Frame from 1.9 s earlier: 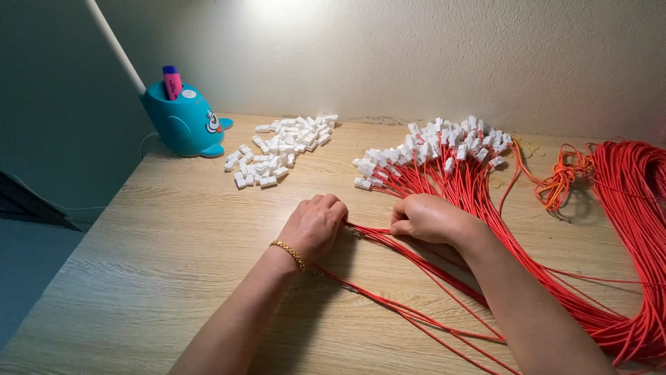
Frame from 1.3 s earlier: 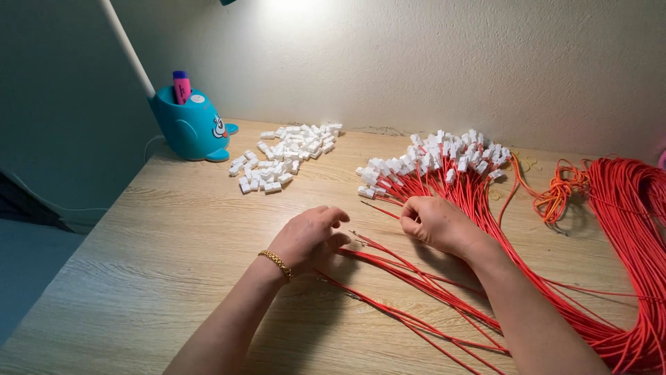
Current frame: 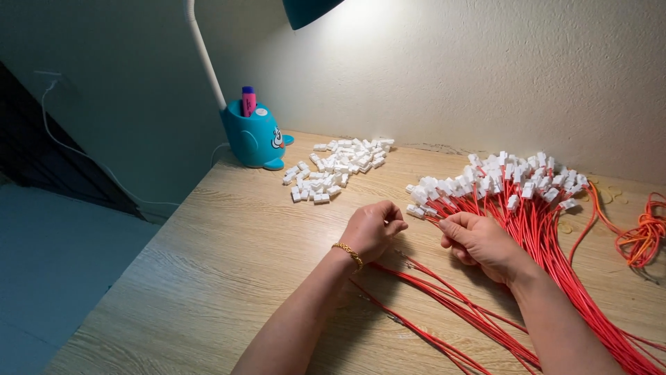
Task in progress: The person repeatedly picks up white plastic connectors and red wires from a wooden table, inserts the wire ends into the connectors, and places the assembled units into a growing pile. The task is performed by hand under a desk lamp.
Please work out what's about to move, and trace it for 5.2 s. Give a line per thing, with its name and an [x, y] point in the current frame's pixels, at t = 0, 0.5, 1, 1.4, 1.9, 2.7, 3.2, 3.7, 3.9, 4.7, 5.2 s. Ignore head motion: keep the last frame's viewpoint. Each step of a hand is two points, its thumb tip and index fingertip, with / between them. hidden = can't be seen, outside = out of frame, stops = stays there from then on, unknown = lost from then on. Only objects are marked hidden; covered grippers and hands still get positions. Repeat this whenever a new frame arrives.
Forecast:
red wire pair: [433, 222] [434, 219] [435, 219] [435, 221] [435, 223] [434, 224] [431, 225] [430, 223] [430, 223] [456, 200] [439, 212]
white plastic connector: hidden hidden hidden [422, 213] [420, 214] [407, 217] [410, 219] [417, 220] [418, 221] [447, 198] [433, 204]
left hand: [403, 225]/[400, 223] [334, 187]/[334, 190] [353, 192]/[353, 190] [422, 217]/[423, 211] [423, 218]/[421, 219] [402, 210]/[402, 203] [405, 214]/[403, 206] [410, 216]/[404, 211] [413, 217]/[406, 212] [320, 198]/[325, 190] [329, 205]/[323, 202]
right hand: [440, 219]/[441, 227] [440, 224]/[444, 225] [440, 223]/[445, 228] [437, 228]/[444, 231] [443, 220]/[446, 230] [440, 227]/[443, 226] [435, 229]/[438, 226] [435, 234]/[437, 231] [434, 232]/[435, 229] [459, 206]/[456, 202] [444, 211]/[439, 210]

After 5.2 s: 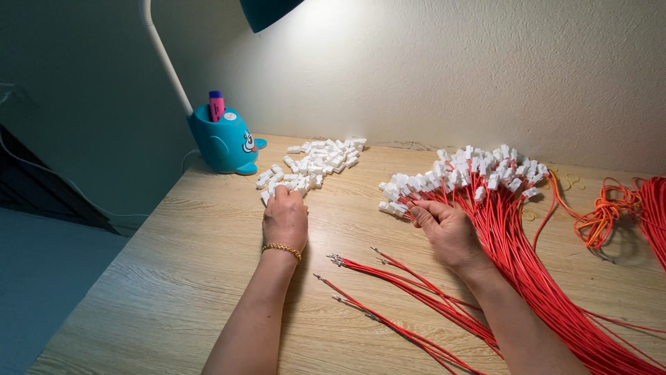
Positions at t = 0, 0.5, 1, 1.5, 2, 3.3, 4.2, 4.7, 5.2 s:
red wire pair: [410, 208] [400, 215] [400, 218] [400, 219] [401, 221] [407, 211] hidden hidden hidden
white plastic connector: hidden [374, 205] [376, 210] [386, 215] [391, 219] [396, 211] hidden hidden hidden
handful of white connectors: [283, 182] [283, 182] [283, 182] [283, 182] [283, 182] [318, 180] [319, 210] stops
small bunch of red wires: [410, 335] [410, 335] [410, 335] [410, 335] [410, 335] [410, 335] [425, 355] [413, 298] [423, 302]
red wire pair: hidden hidden hidden hidden hidden hidden [392, 266] [401, 241] [398, 233]
left hand: [304, 207]/[297, 205] [369, 205]/[371, 194] [373, 213]/[371, 199] [381, 218]/[381, 205] [387, 218]/[387, 208] [342, 185]/[323, 175] [401, 343]/[397, 329] [368, 273]/[368, 255] [390, 213]/[385, 201]
right hand: [414, 207]/[410, 206] [406, 218]/[404, 216] [406, 224]/[406, 222] [405, 226]/[405, 225] [403, 225]/[402, 226] [409, 217]/[405, 209] [406, 275]/[428, 283] [411, 265]/[413, 264] [403, 239]/[402, 240]

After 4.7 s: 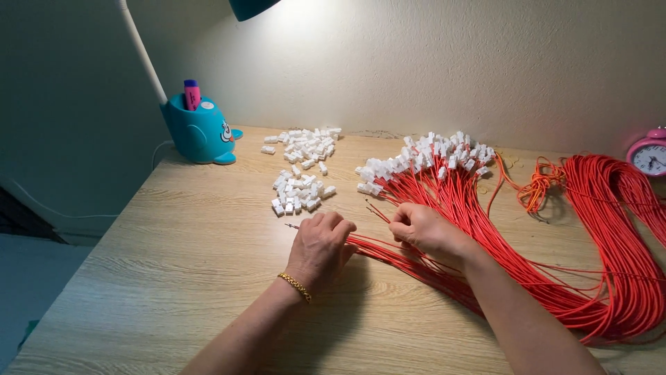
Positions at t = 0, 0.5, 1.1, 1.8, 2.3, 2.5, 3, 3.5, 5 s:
red wire pair: [381, 215] [379, 206] [379, 188] [382, 183] [380, 191] [379, 191] [380, 193] [384, 190] [385, 198]
white plastic connector: hidden hidden hidden hidden [355, 196] [356, 195] [360, 190] [361, 190] [369, 198]
left hand: [352, 247]/[352, 230] [374, 186]/[365, 180] [323, 184]/[325, 169] [362, 176]/[364, 172] [351, 182]/[349, 183] [350, 185]/[348, 183] [353, 185]/[353, 179] [354, 188]/[354, 180] [372, 198]/[369, 186]
right hand: [391, 234]/[392, 234] [383, 212]/[382, 214] [383, 198]/[384, 193] [389, 189]/[389, 188] [382, 196]/[382, 198] [382, 198]/[382, 199] [383, 199]/[384, 200] [386, 198]/[386, 200] [383, 202]/[384, 203]

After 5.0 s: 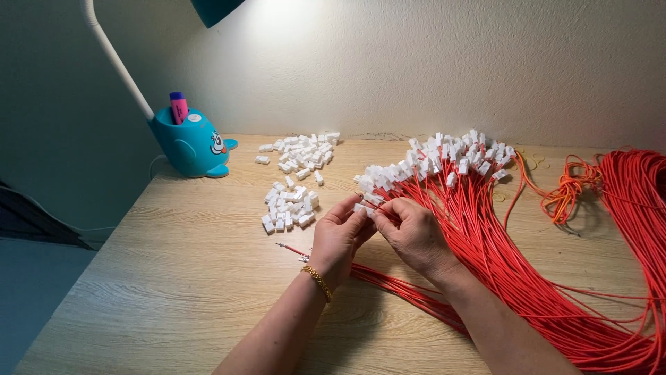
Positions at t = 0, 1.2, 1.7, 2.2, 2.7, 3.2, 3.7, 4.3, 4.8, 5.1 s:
red wire pair: [379, 210] [387, 190] [375, 201] [373, 204] [372, 202] [367, 211] stops
white plastic connector: hidden [329, 191] [348, 200] [360, 205] [353, 199] [344, 203] [346, 201] [348, 202] [354, 204] [357, 205]
left hand: [365, 210]/[363, 196] [325, 187]/[326, 176] [336, 191]/[341, 180] [356, 205]/[358, 189] [357, 204]/[354, 187] [336, 196]/[338, 187] [337, 196]/[339, 185] [339, 197]/[341, 189] [345, 199]/[345, 190] [349, 200]/[349, 192]
right hand: [376, 215]/[378, 216] [386, 195]/[380, 198] [380, 205]/[380, 201] [373, 205]/[373, 202] [377, 203]/[375, 201] [373, 216]/[374, 212] stops

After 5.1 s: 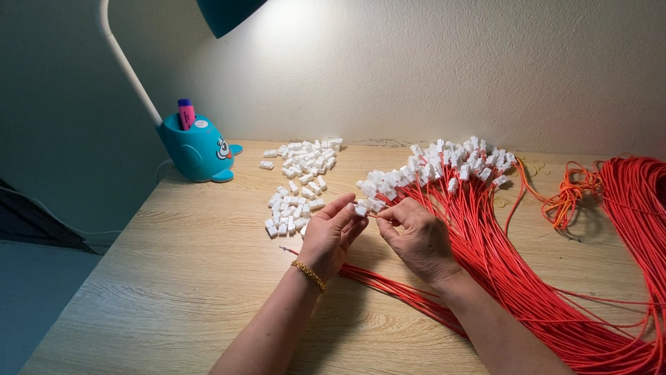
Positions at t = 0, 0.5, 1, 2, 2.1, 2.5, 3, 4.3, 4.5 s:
left hand: [352, 205]/[352, 197] [358, 205]/[357, 196] [357, 207]/[357, 199] [352, 205]/[352, 198] [347, 203]/[347, 197] [354, 204]/[354, 198] [356, 205]/[355, 196] [314, 232]/[307, 221] [309, 224]/[306, 224]
right hand: [380, 222]/[378, 220] [378, 221]/[379, 222] [379, 223]/[379, 223] [378, 220]/[379, 220] [380, 219]/[381, 219] [380, 219]/[381, 219] [379, 220]/[382, 220] [355, 273]/[364, 271] [355, 268]/[365, 272]

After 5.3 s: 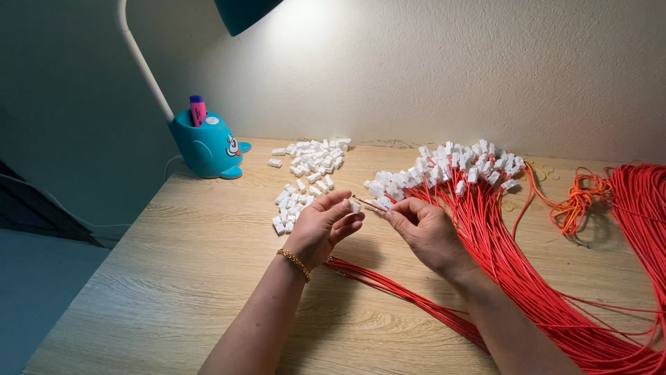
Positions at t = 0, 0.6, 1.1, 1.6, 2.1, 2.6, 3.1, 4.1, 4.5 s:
left hand: [349, 203]/[350, 196] [340, 196]/[341, 193] [338, 192]/[337, 189] [341, 196]/[338, 185] [341, 194]/[347, 190] [343, 199]/[345, 193] [344, 201]/[348, 194] [355, 203]/[360, 195] [355, 197]/[358, 189]

